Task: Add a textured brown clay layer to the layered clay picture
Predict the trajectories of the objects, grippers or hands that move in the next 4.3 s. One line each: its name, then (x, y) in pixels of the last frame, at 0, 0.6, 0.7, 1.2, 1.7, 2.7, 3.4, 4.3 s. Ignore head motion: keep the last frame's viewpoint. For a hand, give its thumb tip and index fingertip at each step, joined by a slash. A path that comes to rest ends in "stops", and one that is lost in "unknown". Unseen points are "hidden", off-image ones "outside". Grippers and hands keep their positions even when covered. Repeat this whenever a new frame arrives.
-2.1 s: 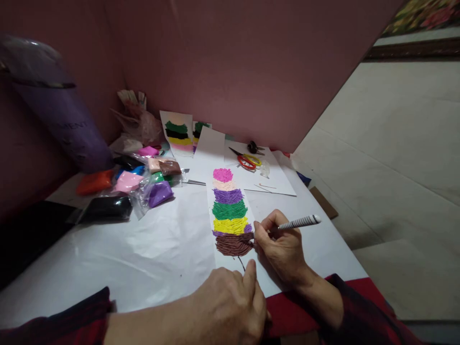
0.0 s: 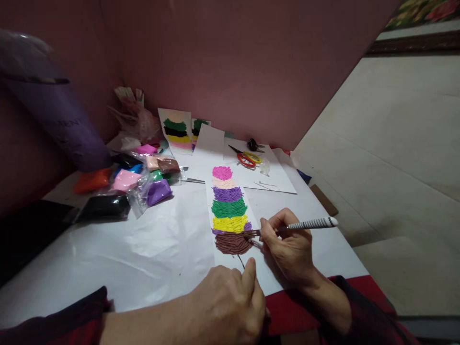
sculpting tool with striped white handle: (293, 226) (286, 221) (285, 220) (290, 221) (296, 225) (310, 227) (291, 237) (288, 230)
right hand: (261, 218)/(271, 234) (259, 219)/(269, 232) (260, 219)/(270, 231) (268, 220)/(277, 233) (267, 218)/(275, 234) (279, 216)/(285, 233) (257, 233)/(267, 248) (260, 230)/(271, 243)

